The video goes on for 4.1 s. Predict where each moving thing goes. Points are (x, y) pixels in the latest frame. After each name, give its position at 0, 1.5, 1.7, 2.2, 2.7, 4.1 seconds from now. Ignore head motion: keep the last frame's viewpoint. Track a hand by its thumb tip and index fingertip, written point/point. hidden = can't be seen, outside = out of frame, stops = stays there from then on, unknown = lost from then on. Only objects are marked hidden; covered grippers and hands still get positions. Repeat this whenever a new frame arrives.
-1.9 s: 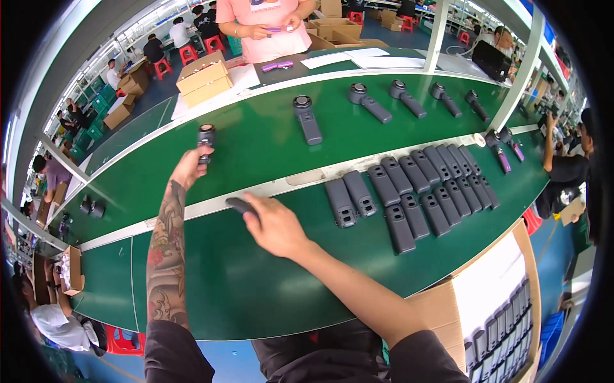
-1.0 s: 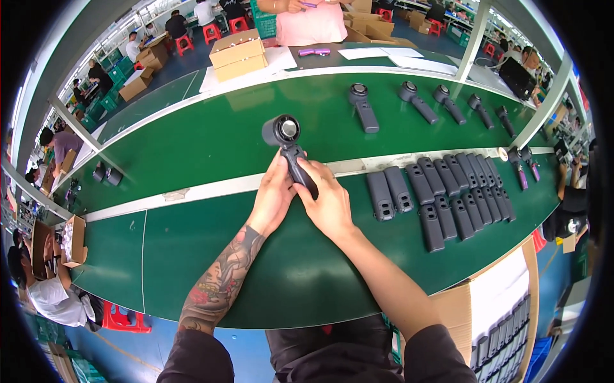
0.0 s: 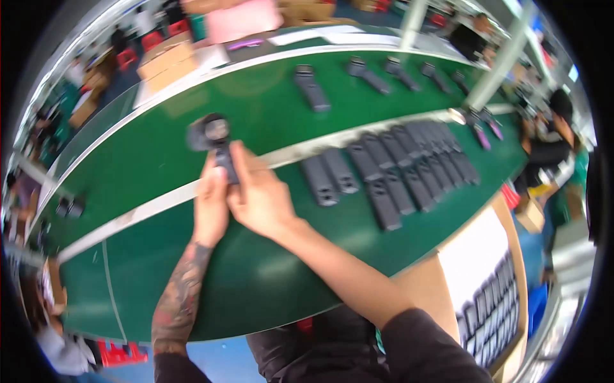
dark grey handheld fan: (218, 148) (232, 157) (225, 159) (248, 157) (240, 152) (286, 102)
dark grey handle cover: (226, 165) (246, 175) (241, 175) (259, 178) (251, 172) hidden
left hand: (221, 172)/(223, 152) (249, 182)/(238, 156) (247, 181)/(238, 157) (217, 165)/(237, 160) (232, 168)/(242, 159) (223, 171)/(235, 167)
right hand: (237, 190)/(241, 147) (252, 193)/(245, 160) (248, 192)/(239, 162) (261, 172)/(243, 170) (244, 180)/(250, 160) (514, 264)/(514, 259)

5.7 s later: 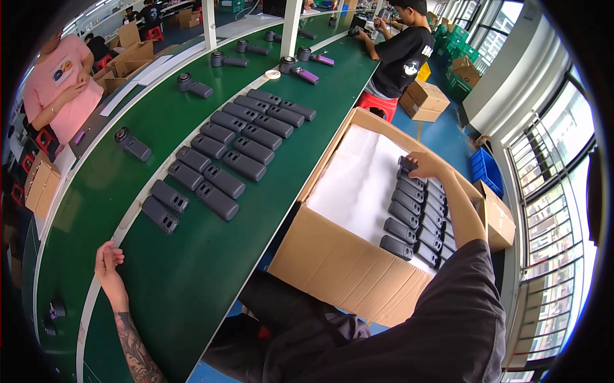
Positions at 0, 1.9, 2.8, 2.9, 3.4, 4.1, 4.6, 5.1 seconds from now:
stack of dark grey handle covers: (408, 168) (404, 189) (308, 185) (229, 208) (142, 240) (141, 222) (134, 205) (193, 211)
left hand: (106, 248)/(114, 243) (107, 246)/(116, 242) (112, 248)/(119, 242) (112, 252)/(119, 246) (156, 289)/(121, 264) (147, 284)/(128, 264) (158, 285)/(144, 263) (156, 287)/(145, 267)
right hand: (415, 174)/(408, 160) (405, 206)/(402, 182) (294, 195)/(297, 159) (221, 224)/(219, 178) (134, 256)/(133, 226) (139, 238)/(138, 206) (140, 229)/(138, 196) (196, 232)/(191, 202)

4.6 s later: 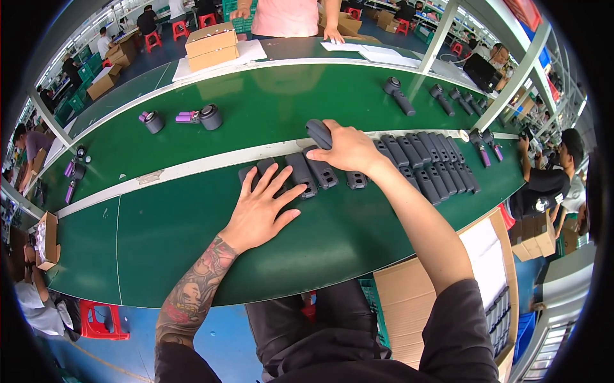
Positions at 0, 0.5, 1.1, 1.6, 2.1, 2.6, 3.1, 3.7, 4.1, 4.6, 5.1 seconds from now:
stack of dark grey handle covers: (319, 137) (371, 185) (344, 215) (361, 215) (370, 215) stops
dark grey handle cover: (452, 326) (452, 326) (452, 326) (452, 326) (452, 326) (452, 326) (454, 327) (375, 258) (249, 243) (280, 233) (280, 233)
dark grey handle cover: (463, 317) (463, 317) (463, 317) (463, 317) (463, 317) (464, 320) (458, 324) (375, 243) (248, 235) (275, 133) (290, 138)
handheld fan with purple battery: (202, 117) (202, 117) (202, 117) (202, 117) (202, 117) (202, 117) (202, 117) (202, 117) (202, 117) (202, 117) (260, 100)
left hand: (294, 211)/(301, 186) (290, 211)/(296, 188) (284, 210)/(291, 187) (281, 208)/(290, 185) unknown
right hand: (317, 158)/(331, 135) (372, 202)/(377, 179) (349, 227)/(358, 197) (330, 247)/(345, 212) (472, 296)/(473, 287) (460, 333)/(466, 317) (452, 337)/(455, 326) (376, 259)/(367, 228) (263, 250)/(253, 228) (271, 150)/(264, 137) (296, 141)/(295, 126)

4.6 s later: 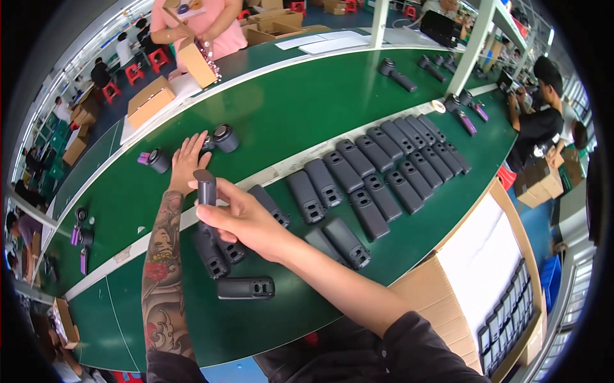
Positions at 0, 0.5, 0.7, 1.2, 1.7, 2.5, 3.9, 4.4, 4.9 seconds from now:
dark grey handle cover: (206, 191) (231, 185) (236, 187) (240, 175) (240, 190) (237, 187) (251, 174) (248, 173) (231, 186)
handheld fan with purple battery: (219, 140) (179, 157) (166, 177) (198, 168) (220, 162) (213, 172) (232, 155) (231, 155) (208, 170)
handheld fan with purple battery: (154, 160) (154, 160) (154, 160) (154, 160) (154, 160) (154, 160) (207, 123) (196, 160) (179, 177)
left hand: (205, 153)/(202, 134) (194, 168)/(193, 168) (169, 167)/(182, 167) (189, 173)/(203, 162) (217, 178)/(221, 159) (244, 197)/(227, 164) (228, 135)/(219, 120) (205, 171)/(202, 153) (220, 195)/(217, 169)
right hand: (203, 215)/(197, 199) (234, 188)/(233, 169) (240, 181)/(233, 166) (243, 191)/(241, 162) (238, 201)/(231, 165) (244, 206)/(230, 165) (249, 192)/(248, 159) (247, 190)/(251, 160) (233, 204)/(231, 170)

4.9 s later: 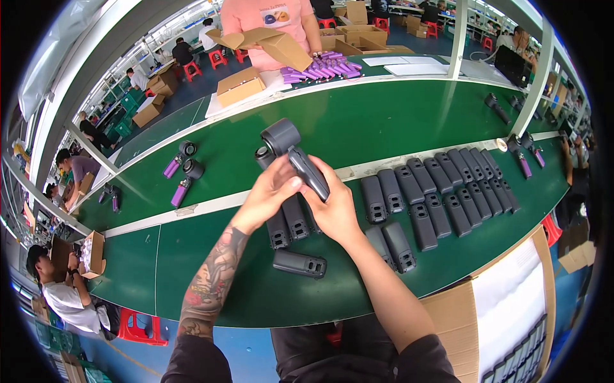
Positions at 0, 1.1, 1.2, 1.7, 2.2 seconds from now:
dark grey handle cover: (310, 174) (352, 150) (360, 150) (345, 139) (314, 156)
handheld fan with purple battery: (293, 156) (346, 138) (354, 142) (332, 124) (292, 145)
handheld fan with purple battery: (264, 156) (291, 146) (297, 145) (260, 158) (240, 194)
left hand: (299, 179)/(299, 158) (294, 154)/(280, 139) (303, 155)/(289, 139) (251, 163)/(254, 157) (236, 210)/(230, 189)
right hand: (307, 190)/(312, 161) (357, 145)/(346, 148) (363, 144)/(356, 149) (348, 152)/(346, 140) (323, 169)/(321, 146)

